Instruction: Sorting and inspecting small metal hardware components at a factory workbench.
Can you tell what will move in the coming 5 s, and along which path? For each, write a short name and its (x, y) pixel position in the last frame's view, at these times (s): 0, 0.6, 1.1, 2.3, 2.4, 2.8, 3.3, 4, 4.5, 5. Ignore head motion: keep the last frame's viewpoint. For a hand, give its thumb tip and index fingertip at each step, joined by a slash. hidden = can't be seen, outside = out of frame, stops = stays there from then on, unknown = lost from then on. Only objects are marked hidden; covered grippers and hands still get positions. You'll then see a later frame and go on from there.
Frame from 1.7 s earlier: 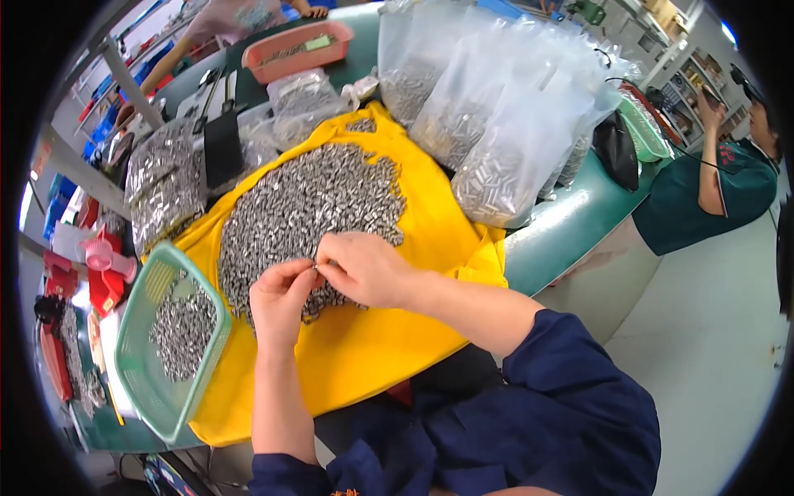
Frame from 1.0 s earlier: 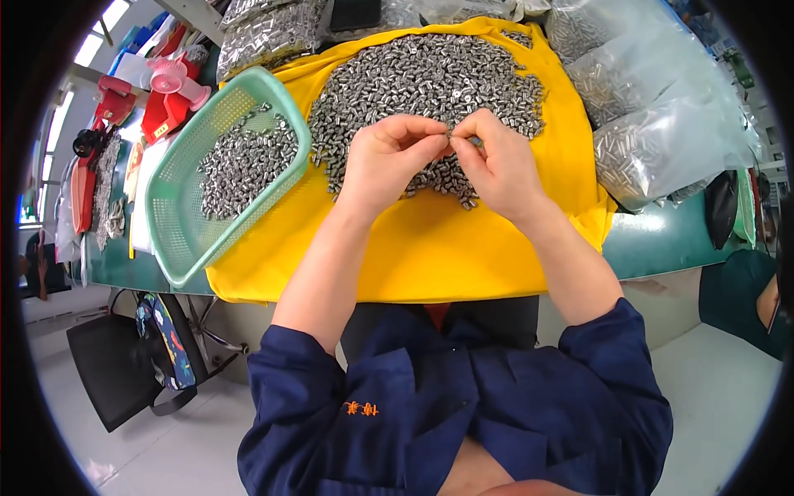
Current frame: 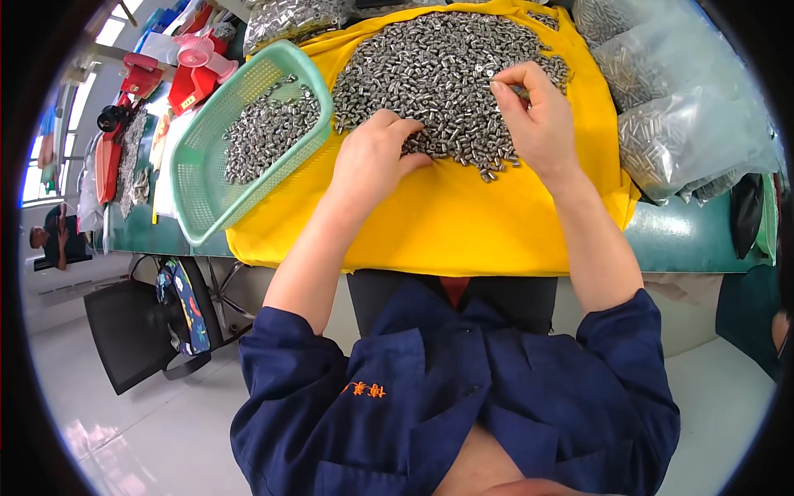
small metal gauge tool: (514, 88) (514, 91) (494, 107) (498, 106) (497, 107) (494, 110) (491, 113) (507, 101) (495, 112) (489, 117)
small silver metal sleeve: hidden (428, 118) (464, 107) (451, 100) (458, 102) (465, 109) (468, 110) (458, 107) (466, 111) (467, 114)
left hand: (423, 157)/(418, 129) (424, 127)/(425, 116) (453, 104)/(458, 95) (441, 102)/(448, 93) (446, 104)/(454, 95) (453, 110)/(461, 102) (459, 112)/(466, 103) (444, 105)/(448, 93) (454, 115)/(458, 101) (458, 121)/(460, 111)
right hand: (497, 85)/(501, 84) (495, 88)/(499, 85) (484, 107)/(484, 104) (482, 108)/(486, 106) (482, 107)/(486, 104) (481, 112)/(484, 111) (480, 114)/(486, 113) (492, 101)/(496, 98) (482, 114)/(485, 110) (481, 119)/(484, 115)

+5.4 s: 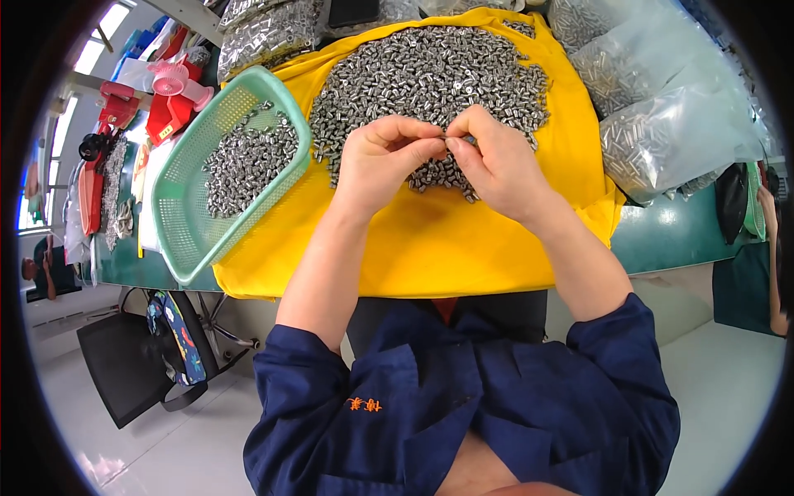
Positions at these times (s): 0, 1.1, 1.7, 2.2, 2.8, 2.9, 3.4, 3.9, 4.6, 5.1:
small metal gauge tool: (463, 139) (540, 162) (537, 162) (514, 145) (482, 125) (480, 125) (476, 124) (469, 135) stops
small silver metal sleeve: (443, 138) (521, 20) hidden hidden hidden hidden hidden hidden hidden hidden
small silver metal sleeve: hidden hidden hidden hidden hidden hidden (438, 131) (431, 136) (455, 133) (457, 132)
left hand: (435, 143)/(436, 133) (520, 22)/(509, 15) (497, 19)/(495, 10) (455, 203)/(455, 197) (445, 206)/(450, 196) (434, 205)/(439, 198) (429, 136)/(431, 126) (424, 142)/(430, 126) (448, 138)/(454, 128) (449, 139)/(453, 124)
right hand: (456, 143)/(459, 138) (543, 168)/(551, 165) (543, 167)/(551, 166) (555, 164)/(559, 158) (463, 124)/(463, 117) (455, 125)/(458, 118) (460, 124)/(463, 120) (454, 137)/(456, 136) (469, 139)/(472, 136) (467, 138)/(472, 136)

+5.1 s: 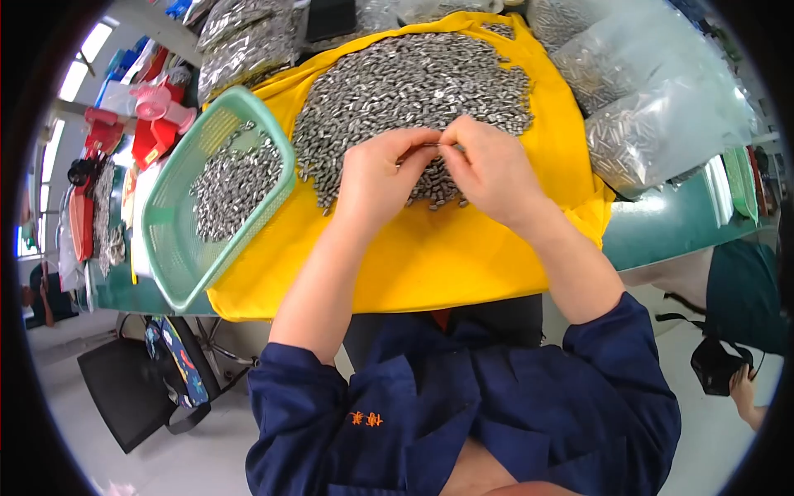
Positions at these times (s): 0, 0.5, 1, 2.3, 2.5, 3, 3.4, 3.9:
small metal gauge tool: (453, 146) (440, 134) (455, 143) (476, 117) (475, 120) (470, 122) (473, 127) (463, 139)
small silver metal sleeve: (437, 144) (389, 134) (426, 144) hidden hidden hidden hidden hidden
left hand: (429, 152)/(432, 136) (381, 141)/(383, 127) (413, 146)/(420, 137) (315, 193)/(312, 173) (426, 208)/(425, 202) (430, 220)/(421, 212) (427, 155)/(427, 147) (426, 150)/(427, 134)
right hand: (447, 149)/(451, 147) (438, 142)/(442, 136) (445, 148)/(444, 145) (455, 122)/(459, 117) (455, 121)/(459, 115) (450, 125)/(455, 119) (452, 127)/(456, 122) (448, 144)/(448, 142)

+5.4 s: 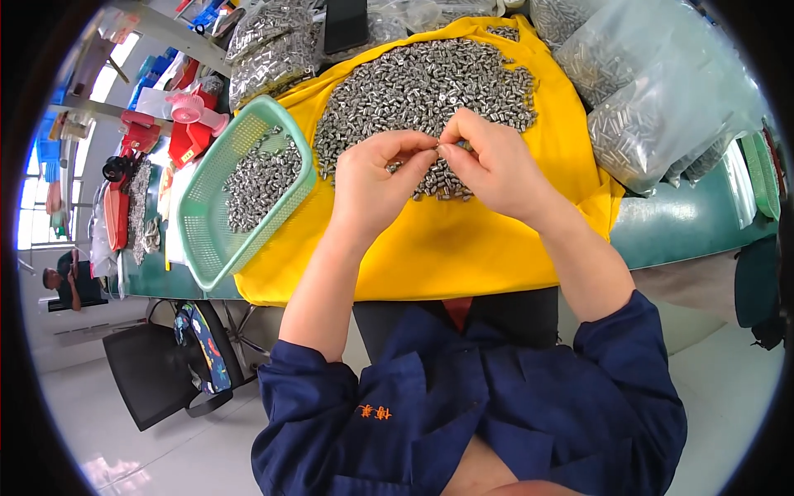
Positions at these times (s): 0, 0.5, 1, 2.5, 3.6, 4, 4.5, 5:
small metal gauge tool: (457, 145) (461, 140) (464, 135) (453, 151) (477, 122) (493, 110) (512, 96) (476, 126)
small silver metal sleeve: (437, 148) (432, 140) (428, 133) (436, 151) hidden hidden hidden hidden
left hand: (428, 156)/(429, 144) (379, 170)/(378, 177) (420, 140)/(431, 127) (427, 156)/(429, 145) (402, 10)/(400, 10) (409, 3)/(401, 4) (454, 173)/(462, 154) (427, 149)/(432, 136)
right hand: (448, 151)/(453, 147) (467, 128)/(472, 131) (448, 138)/(448, 137) (444, 152)/(447, 147) (465, 125)/(473, 120) (464, 126)/(466, 122) (494, 92)/(498, 91) (459, 127)/(464, 125)

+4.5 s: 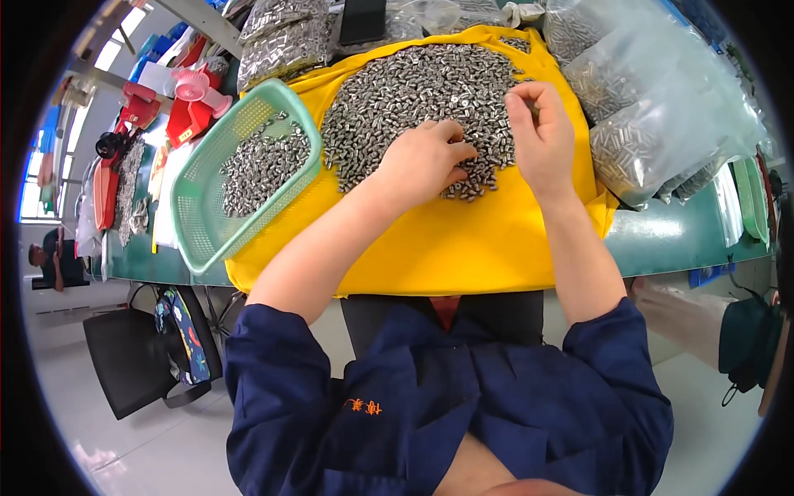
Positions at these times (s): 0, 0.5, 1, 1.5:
small metal gauge tool: (526, 103) (486, 128) (476, 139) (472, 148)
left hand: (459, 172)/(469, 154) (436, 145)/(441, 134) (433, 136)/(440, 126) (445, 148)/(450, 141)
right hand: (509, 97)/(513, 97) (471, 127)/(474, 126) (462, 140)/(465, 136) (461, 150)/(468, 147)

